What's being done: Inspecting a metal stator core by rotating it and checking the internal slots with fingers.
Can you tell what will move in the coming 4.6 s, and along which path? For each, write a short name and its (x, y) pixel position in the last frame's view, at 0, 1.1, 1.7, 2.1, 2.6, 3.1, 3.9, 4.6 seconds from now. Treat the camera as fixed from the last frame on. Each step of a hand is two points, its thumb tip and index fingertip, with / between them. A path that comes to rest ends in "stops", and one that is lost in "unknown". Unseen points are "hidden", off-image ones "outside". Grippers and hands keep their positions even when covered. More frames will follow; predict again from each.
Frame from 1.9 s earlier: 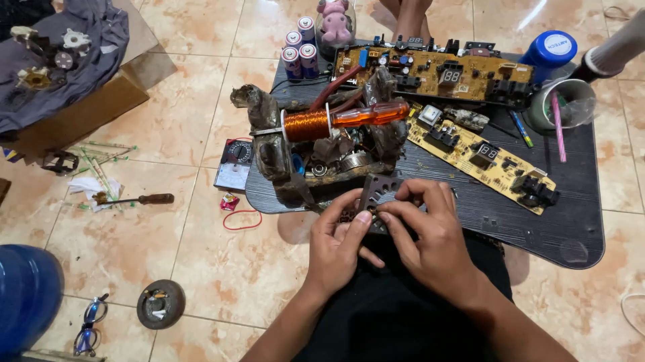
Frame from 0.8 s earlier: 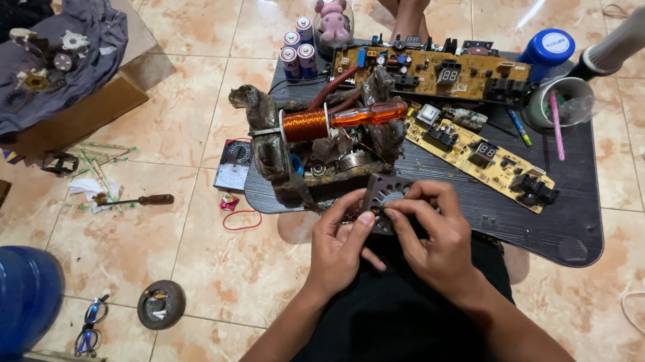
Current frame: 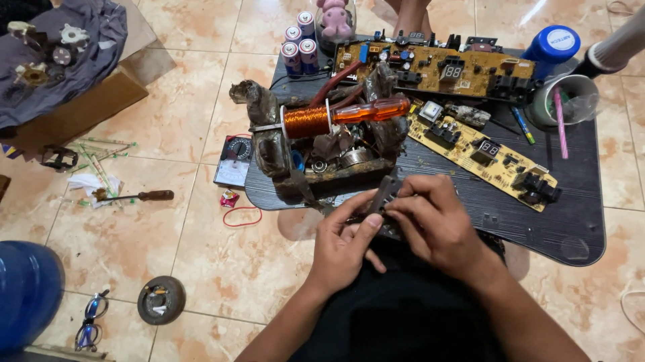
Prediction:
dark square slotted metal stator core: (388, 205) (395, 213) (394, 217) (385, 215) (377, 202) (379, 199) (378, 194) (381, 194)
left hand: (377, 217)/(379, 191) (377, 210)/(386, 198) (388, 222)/(388, 206) (370, 211)/(372, 197) (349, 208)/(358, 190) (354, 203)/(359, 187) (363, 206)/(364, 183) (364, 208)/(364, 184)
right hand: (392, 210)/(392, 206) (402, 196)/(403, 190) (397, 201)/(401, 196) (388, 206)/(393, 200) (366, 229)/(365, 207) (369, 230)/(372, 208) (365, 230)/(376, 196) (369, 235)/(372, 200)

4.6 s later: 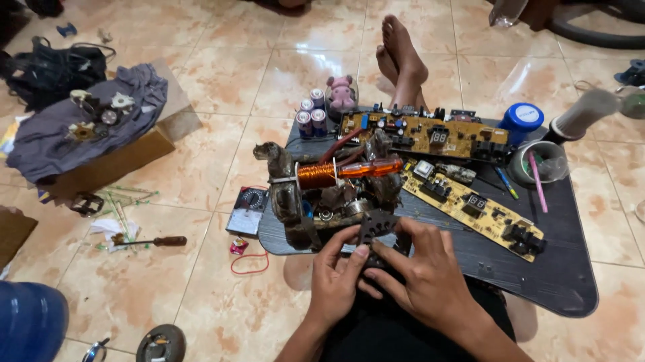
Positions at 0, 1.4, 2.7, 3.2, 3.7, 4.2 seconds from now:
dark square slotted metal stator core: (381, 236) (381, 237) (383, 241) (382, 239) (386, 237) (386, 252)
left hand: (366, 248)/(366, 228) (367, 250)/(369, 230) (366, 246)/(369, 229) (361, 245)/(366, 229) (367, 245)/(369, 226) (380, 259)/(378, 236)
right hand: (371, 273)/(373, 242) (380, 238)/(392, 249) (378, 243)/(382, 240) (379, 239)/(381, 241) (379, 252)/(375, 250) (379, 246)/(377, 245)

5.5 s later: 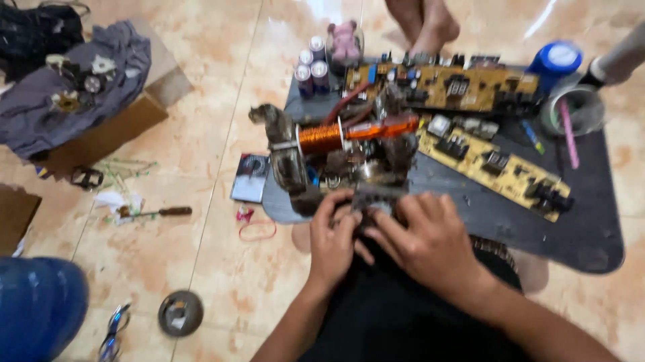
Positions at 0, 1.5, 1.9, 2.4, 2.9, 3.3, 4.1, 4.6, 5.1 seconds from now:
dark square slotted metal stator core: (378, 206) (429, 211) (433, 213) (407, 205) (403, 208) (406, 206) (412, 226) (401, 228) (401, 229)
left hand: (355, 214)/(354, 196) (403, 223)/(399, 193) (404, 224)/(402, 195) (389, 220)/(389, 192) (381, 217)/(382, 192) (389, 220)/(387, 193) (400, 240)/(402, 210) (393, 226)/(396, 210) (380, 214)/(395, 205)
right hand: (369, 229)/(376, 216) (410, 236)/(420, 212) (417, 242)/(419, 218) (414, 215)/(420, 203) (404, 207)/(407, 203) (402, 222)/(407, 220) (405, 225)/(412, 218) (405, 218)/(412, 213) (438, 196)/(454, 181)

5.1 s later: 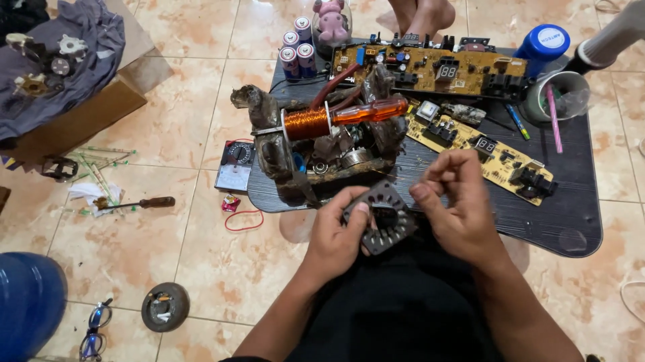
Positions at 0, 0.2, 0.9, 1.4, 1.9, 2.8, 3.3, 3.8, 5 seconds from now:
dark square slotted metal stator core: (381, 218) (384, 206) (376, 202) (374, 204) (372, 203) (386, 229) (387, 236) (400, 195) (403, 200)
left hand: (360, 203)/(375, 194) (371, 190)/(385, 185) (362, 189)/(373, 182) (361, 190)/(370, 183) (358, 188)/(369, 182) (366, 207)/(379, 203) (375, 208)/(379, 211) (393, 177)/(394, 175) (400, 173)/(404, 168)
right hand: (417, 184)/(433, 169) (402, 196)/(416, 185) (389, 193)/(389, 181) (382, 172)/(399, 139) (371, 145)/(391, 145) (426, 194)/(437, 201) (411, 205)/(403, 201) (407, 179)/(412, 174) (406, 178)/(408, 162)

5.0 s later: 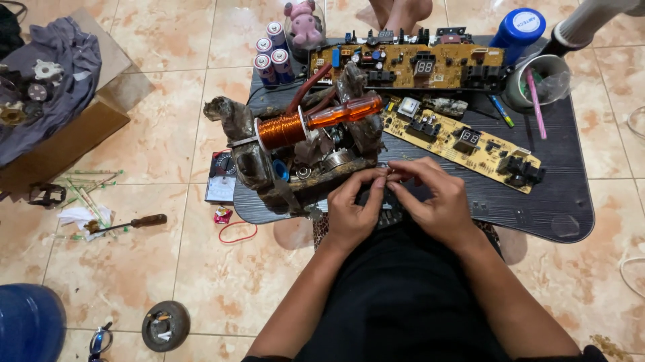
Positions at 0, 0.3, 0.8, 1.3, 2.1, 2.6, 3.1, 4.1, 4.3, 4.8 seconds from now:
left hand: (381, 176)/(385, 171) (379, 176)/(385, 174) (373, 174)/(383, 174) (374, 175)/(382, 175) (373, 181)/(381, 174) (373, 180)/(375, 181) (375, 177)/(380, 174) (379, 183)/(374, 188) (378, 180)/(380, 176) (372, 184)/(375, 182)
right hand: (387, 181)/(387, 165) (386, 178)/(384, 173) (386, 178)/(383, 178) (387, 182)/(382, 181) (389, 179)/(381, 177) (385, 182)/(372, 177) (381, 180)/(383, 174) stops

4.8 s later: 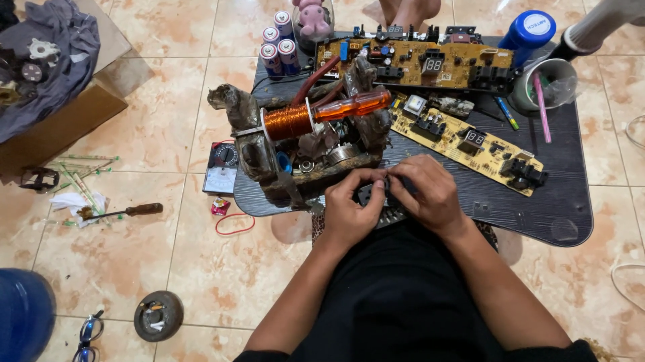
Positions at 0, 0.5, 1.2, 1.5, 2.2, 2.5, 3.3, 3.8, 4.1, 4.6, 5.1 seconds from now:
left hand: (378, 181)/(383, 178) (378, 178)/(387, 170) (382, 177)/(385, 165) (382, 178)/(385, 168) (386, 178)/(391, 170) (387, 179)/(390, 171) (383, 175)/(384, 169) stops

